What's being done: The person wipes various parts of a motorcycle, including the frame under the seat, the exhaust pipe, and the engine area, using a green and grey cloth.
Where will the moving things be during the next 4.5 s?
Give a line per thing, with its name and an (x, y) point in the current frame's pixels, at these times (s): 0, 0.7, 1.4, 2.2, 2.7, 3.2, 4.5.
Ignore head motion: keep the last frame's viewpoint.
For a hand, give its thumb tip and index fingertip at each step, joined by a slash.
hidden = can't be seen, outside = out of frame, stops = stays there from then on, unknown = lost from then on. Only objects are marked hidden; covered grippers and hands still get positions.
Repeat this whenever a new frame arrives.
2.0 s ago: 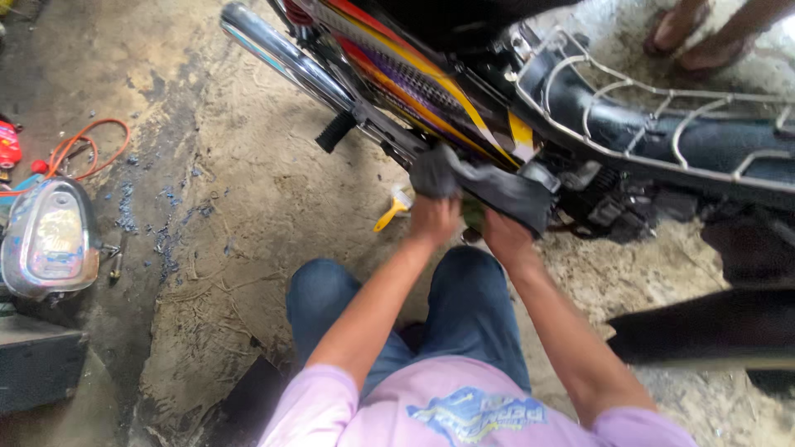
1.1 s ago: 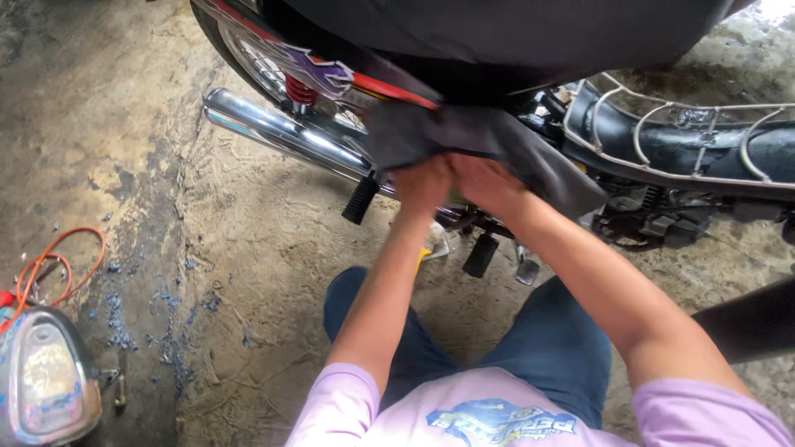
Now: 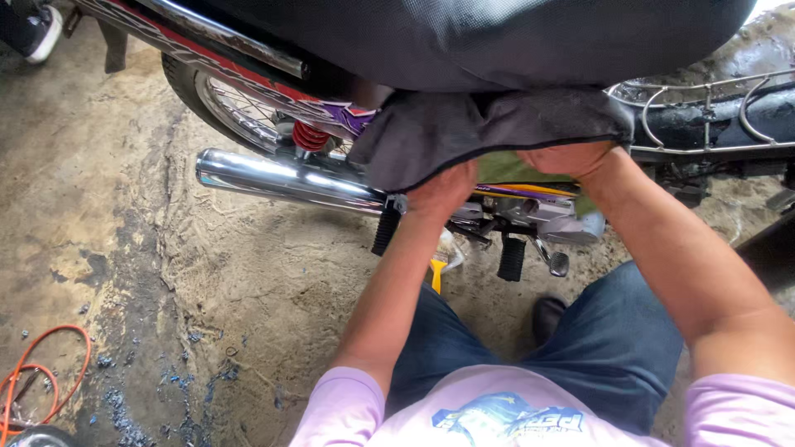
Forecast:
green and grey cloth: (487, 134) (524, 140) (529, 161) (574, 154) (446, 167) (516, 175) (376, 117)
left hand: (471, 149)/(455, 122) (542, 168)/(536, 133) (513, 172)/(517, 139) (568, 161)/(567, 143) (430, 187)/(415, 162) (499, 197)/(497, 189) (313, 116)/(292, 98)
right hand: (506, 140)/(498, 114) (518, 118)/(528, 88) (522, 164)/(544, 130) (587, 134)/(582, 110) (426, 188)/(419, 176) (499, 200)/(489, 180) (394, 138)/(370, 118)

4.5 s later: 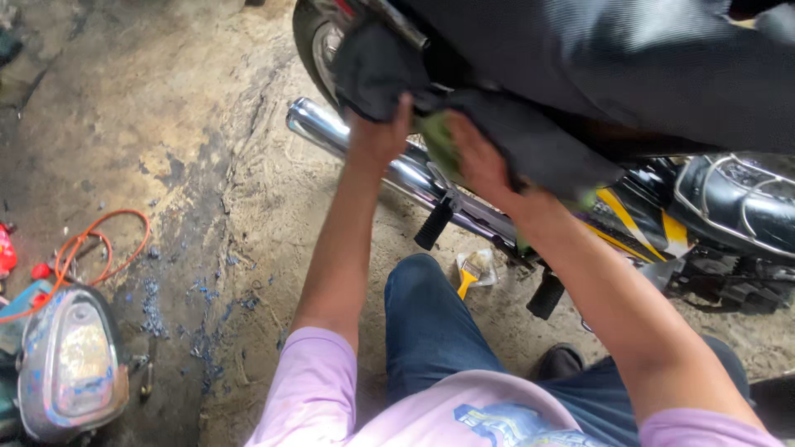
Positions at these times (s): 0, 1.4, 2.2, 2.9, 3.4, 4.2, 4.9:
green and grey cloth: (466, 118) (481, 142) (542, 193) (446, 121) (383, 60) (388, 41) (479, 143)
left hand: (410, 98)/(398, 76) (454, 129)/(444, 112) (532, 188)/(517, 164) (408, 102)/(398, 81) (333, 21)/outside (369, 4)/outside (459, 136)/(462, 135)
right hand: (474, 144)/(460, 117) (499, 183)/(496, 138) (543, 225)/(536, 198) (441, 139)/(433, 106) (401, 119)/(407, 86) (376, 84)/(387, 58) (464, 163)/(480, 145)

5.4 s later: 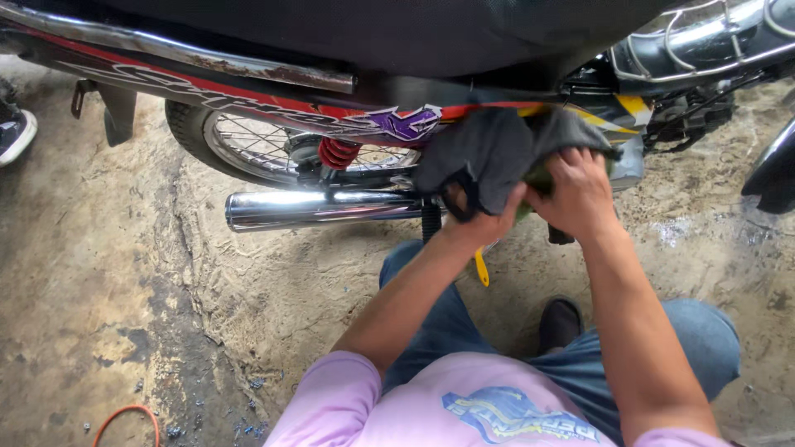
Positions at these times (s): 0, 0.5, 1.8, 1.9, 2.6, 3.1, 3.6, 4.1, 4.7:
green and grey cloth: (509, 155) (624, 206) (534, 222) (531, 212) (535, 148) (416, 123) (467, 128) (543, 127) (576, 115)
left hand: (522, 186)/(512, 152) (557, 177)/(576, 194) (503, 166)/(510, 164) (522, 186)/(529, 183) (452, 139)/(472, 124) (268, 154)/(277, 144) (364, 170)/(378, 149) (444, 168)/(447, 163) (476, 168)/(488, 163)
right hand: (530, 193)/(546, 165) (595, 185)/(581, 159) (647, 263)/(613, 203) (634, 260)/(601, 184) (650, 122)/(661, 80) (403, 142)/(417, 92) (490, 127)/(518, 92) (515, 114)/(585, 83) (589, 119)/(620, 84)

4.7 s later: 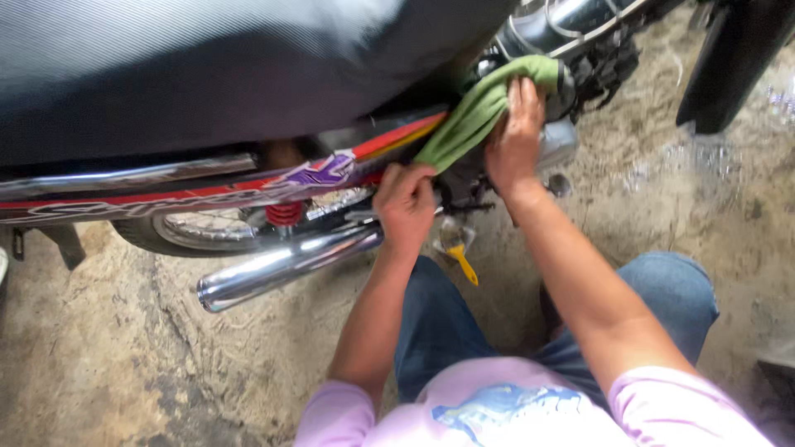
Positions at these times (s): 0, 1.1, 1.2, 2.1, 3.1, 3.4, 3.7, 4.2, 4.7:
green and grey cloth: (484, 114) (190, 185) (269, 176) (502, 134) (444, 200) (408, 206) (371, 240) (265, 289) (228, 281)
left hand: (413, 188)/(420, 181) (71, 212)/(19, 234) (177, 191)/(101, 210) (465, 163)/(482, 129) (414, 218)/(403, 199) (366, 239)/(364, 227) (324, 282)/(317, 272) (233, 333)/(210, 328) (207, 289)/(183, 287)
right hand: (500, 113)/(514, 75) (291, 198)/(246, 210) (335, 196)/(294, 194) (499, 140)/(502, 149) (401, 229)/(406, 207) (404, 234)/(393, 204) (380, 255)/(365, 216) (282, 315)/(255, 294) (248, 297)/(216, 281)

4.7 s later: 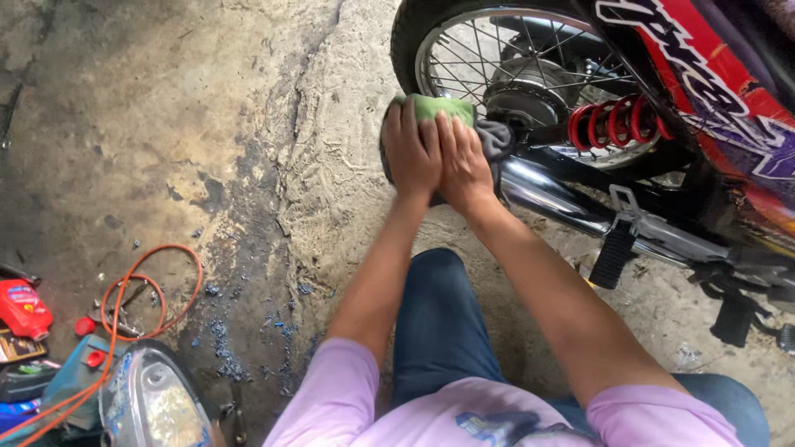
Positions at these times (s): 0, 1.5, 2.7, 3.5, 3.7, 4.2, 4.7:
green and grey cloth: (445, 130) (571, 197) (532, 167) (510, 175) (501, 173) (565, 205) (572, 141)
left hand: (431, 121)/(410, 98) (559, 240)/(579, 215) (489, 191)/(496, 189) (548, 174)/(550, 154) (562, 190)/(564, 170) (523, 148)/(522, 136) (568, 86)/(571, 94)
right hand: (436, 158)/(433, 119) (569, 242)/(583, 215) (552, 184)/(567, 167) (564, 251)/(556, 232) (480, 253)/(467, 246) (647, 245)/(631, 220) (619, 145)/(621, 133)

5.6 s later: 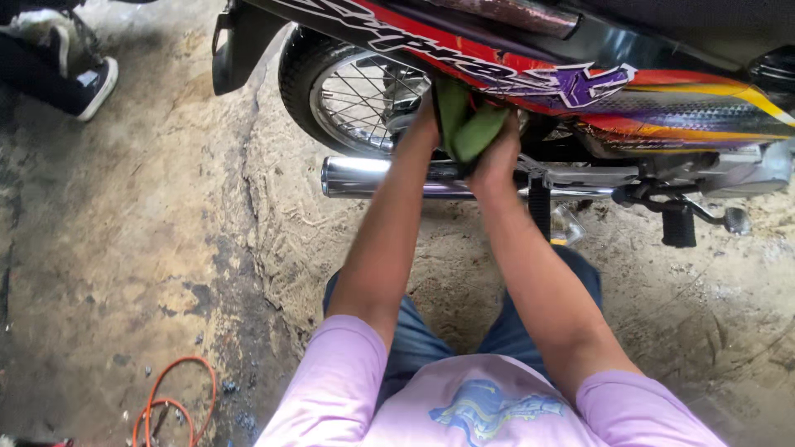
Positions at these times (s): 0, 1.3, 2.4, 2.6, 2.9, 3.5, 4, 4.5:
green and grey cloth: (468, 124) (454, 20) outside outside outside (270, 3) (280, 51) (261, 48)
left hand: (453, 88)/(460, 83) (427, 65)/(423, 39) outside unknown
right hand: (511, 119)/(485, 103) (464, 14)/outside (277, 16)/outside outside (254, 2)/outside (326, 79)/(317, 23) (316, 93)/(316, 77) (256, 116)/(256, 82)

